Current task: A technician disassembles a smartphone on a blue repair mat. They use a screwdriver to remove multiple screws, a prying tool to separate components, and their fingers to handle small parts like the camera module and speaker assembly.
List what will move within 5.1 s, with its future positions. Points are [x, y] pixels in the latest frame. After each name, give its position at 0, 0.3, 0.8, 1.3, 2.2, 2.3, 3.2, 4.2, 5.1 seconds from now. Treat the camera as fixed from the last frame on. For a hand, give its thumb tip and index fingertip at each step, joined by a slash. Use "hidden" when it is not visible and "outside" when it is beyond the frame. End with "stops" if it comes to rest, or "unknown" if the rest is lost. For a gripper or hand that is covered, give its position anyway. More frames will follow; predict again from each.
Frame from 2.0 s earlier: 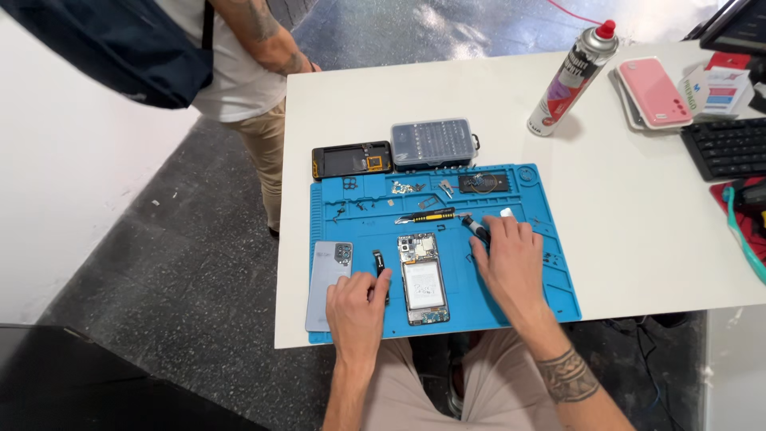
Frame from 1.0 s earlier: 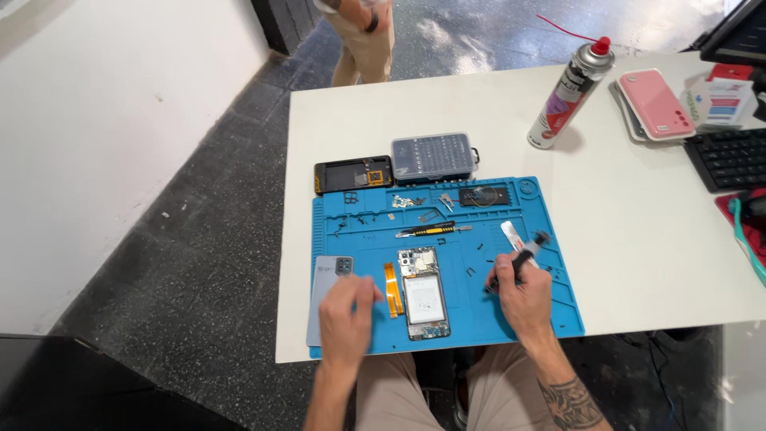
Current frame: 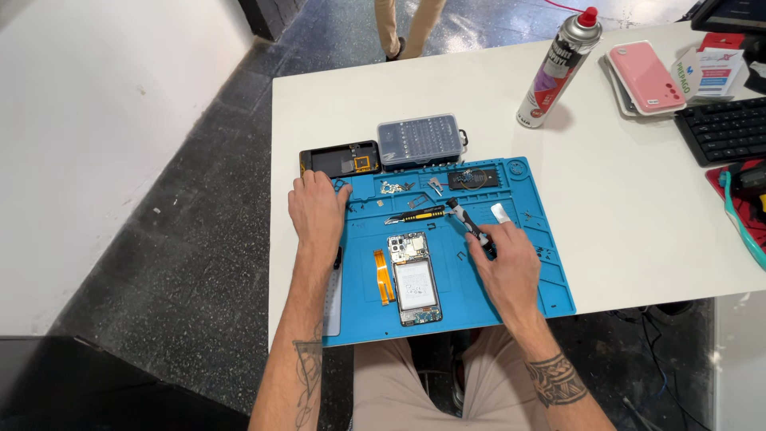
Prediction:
small black camera bracket: [341, 186] [338, 184] [411, 259] [414, 288] [419, 300] [421, 301] stops
left hand: [348, 188]/[330, 190] [343, 189]/[337, 192] [407, 269]/[403, 258] [407, 301]/[404, 289] [420, 311]/[423, 310] [418, 311]/[430, 309] [415, 314]/[429, 309] [419, 316]/[432, 309] [437, 321]/[435, 312]
right hand: [473, 233]/[479, 231] [487, 241]/[486, 228] [422, 274]/[418, 253] [430, 294]/[422, 276] [430, 296]/[423, 291] [433, 294]/[424, 288] [433, 314]/[422, 290] [434, 315]/[422, 290] [440, 312]/[424, 291]

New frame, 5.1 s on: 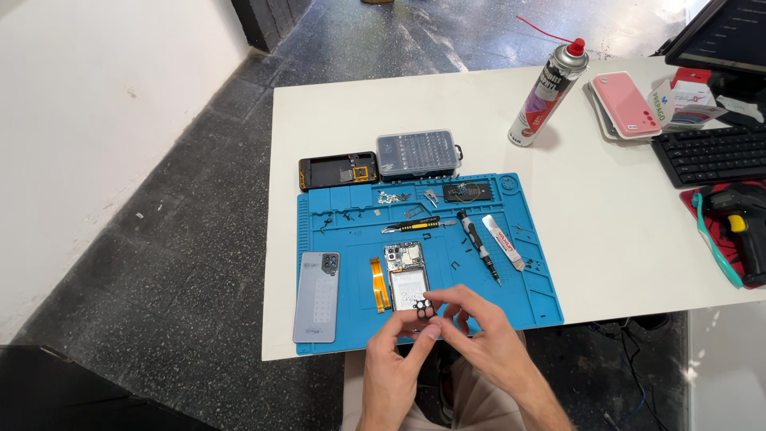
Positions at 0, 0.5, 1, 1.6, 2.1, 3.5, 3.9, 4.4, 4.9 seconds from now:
small black camera bracket: [424, 309] [422, 310] [420, 307] [419, 290] [413, 254] [397, 255] stops
left hand: [435, 327]/[432, 318] [419, 319]/[426, 322] [411, 313]/[423, 318] [396, 305]/[405, 304] [402, 274]/[398, 251] [387, 276]/[396, 260] [383, 279]/[396, 260] stops
right hand: [438, 317]/[423, 297] [432, 323]/[424, 296] [428, 323]/[423, 299] [424, 302]/[421, 279] [417, 257]/[414, 240] [404, 256]/[399, 249] [426, 255]/[409, 260] [425, 255]/[404, 261] [415, 260]/[402, 262]

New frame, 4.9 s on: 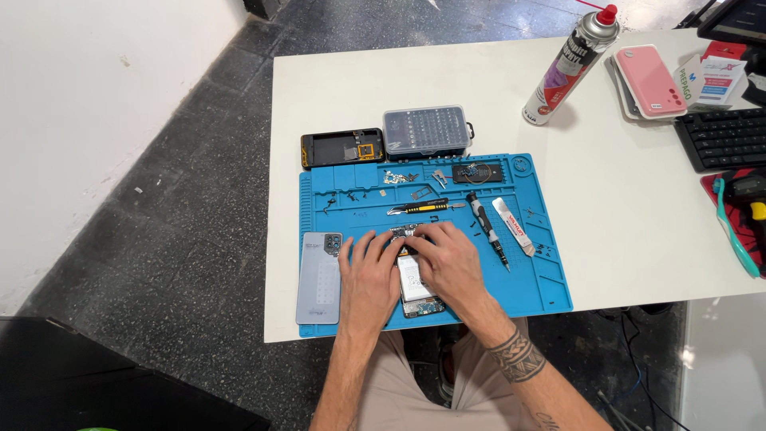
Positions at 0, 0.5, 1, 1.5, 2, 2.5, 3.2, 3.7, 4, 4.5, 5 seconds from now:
black and grey screwdriver: [487, 230] [487, 230] [487, 230] [487, 230] [487, 230] [487, 230] [492, 235] [496, 245] stops
orange and black flex cable: [373, 268] [373, 268] [373, 268] [373, 268] [373, 268] [373, 268] [373, 268] [387, 283] [401, 303] [426, 353] [425, 337]
small black camera bracket: [401, 238] [402, 237] [397, 238] [397, 238] [400, 237] [460, 268] stops
left hand: [389, 266]/[402, 241] [392, 266]/[404, 243] [380, 260]/[393, 242] [384, 262]/[400, 248] [373, 255]/[380, 236] [373, 254]/[380, 234] [355, 262]/[352, 244] [378, 250]/[370, 251] [377, 271]/[377, 285] [405, 331]/[408, 337] [420, 329]/[408, 311]
right hand: [420, 243]/[406, 244] [422, 243]/[405, 241] [408, 239]/[399, 231] [404, 240]/[401, 235] [406, 235]/[400, 228] [469, 241]/[469, 237] [484, 235]/[501, 236] [436, 260]/[429, 254] [414, 320]/[402, 284] [421, 354]/[416, 354] [421, 353]/[426, 323]

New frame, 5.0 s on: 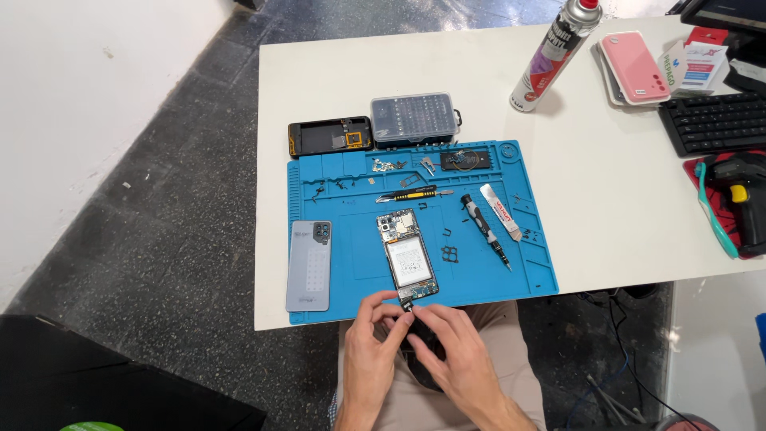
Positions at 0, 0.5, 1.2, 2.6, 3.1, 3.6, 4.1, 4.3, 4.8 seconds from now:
orange and black flex cable: [412, 318] [421, 253] [415, 254] hidden [418, 262] stops
left hand: [410, 315]/[398, 298] [405, 272]/[395, 255] [408, 274]/[399, 256] [404, 274]/[398, 256] [406, 262]/[406, 237] [406, 267]/[402, 243] [408, 309]/[420, 287] [412, 305]/[423, 285] [414, 313]/[424, 283]
right hand: [411, 338]/[416, 308] [415, 252]/[415, 233] [410, 254]/[414, 233] [417, 256]/[414, 246] [442, 259]/[413, 242] [447, 295]/[440, 285] [429, 282]/[429, 275] stops

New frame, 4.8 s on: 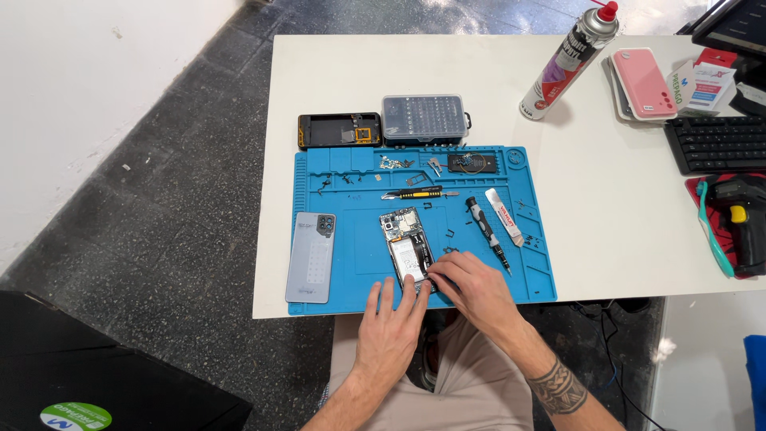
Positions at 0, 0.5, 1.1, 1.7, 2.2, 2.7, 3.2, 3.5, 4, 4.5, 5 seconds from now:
left hand: [413, 310]/[425, 281] [419, 311]/[425, 281] [418, 312]/[424, 281] [420, 315]/[424, 282] [403, 310]/[411, 290] stops
right hand: [431, 278]/[430, 271] [430, 278]/[429, 271] [431, 280]/[429, 271] [431, 279]/[428, 272] [433, 289]/[430, 280] [442, 299]/[429, 283] [447, 295]/[431, 284] [461, 297]/[432, 283] stops

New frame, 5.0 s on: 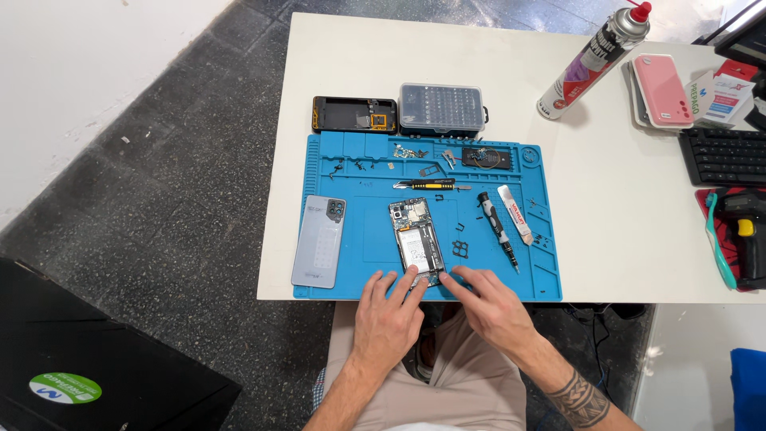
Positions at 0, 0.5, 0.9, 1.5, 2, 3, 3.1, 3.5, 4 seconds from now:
left hand: [413, 301]/[424, 279] [413, 301]/[424, 279] [414, 300]/[424, 279] [414, 300]/[424, 278] [415, 300]/[424, 279] [413, 300]/[423, 280] [413, 299]/[423, 278] [381, 314]/[364, 342] [450, 299]/[435, 242]
right hand: [463, 293]/[445, 275] [463, 288]/[444, 274] [464, 288]/[442, 274] [465, 289]/[443, 274] [464, 289]/[441, 272] [464, 294]/[443, 274] [462, 289]/[442, 272] [485, 302]/[468, 294] [501, 249]/[502, 232]

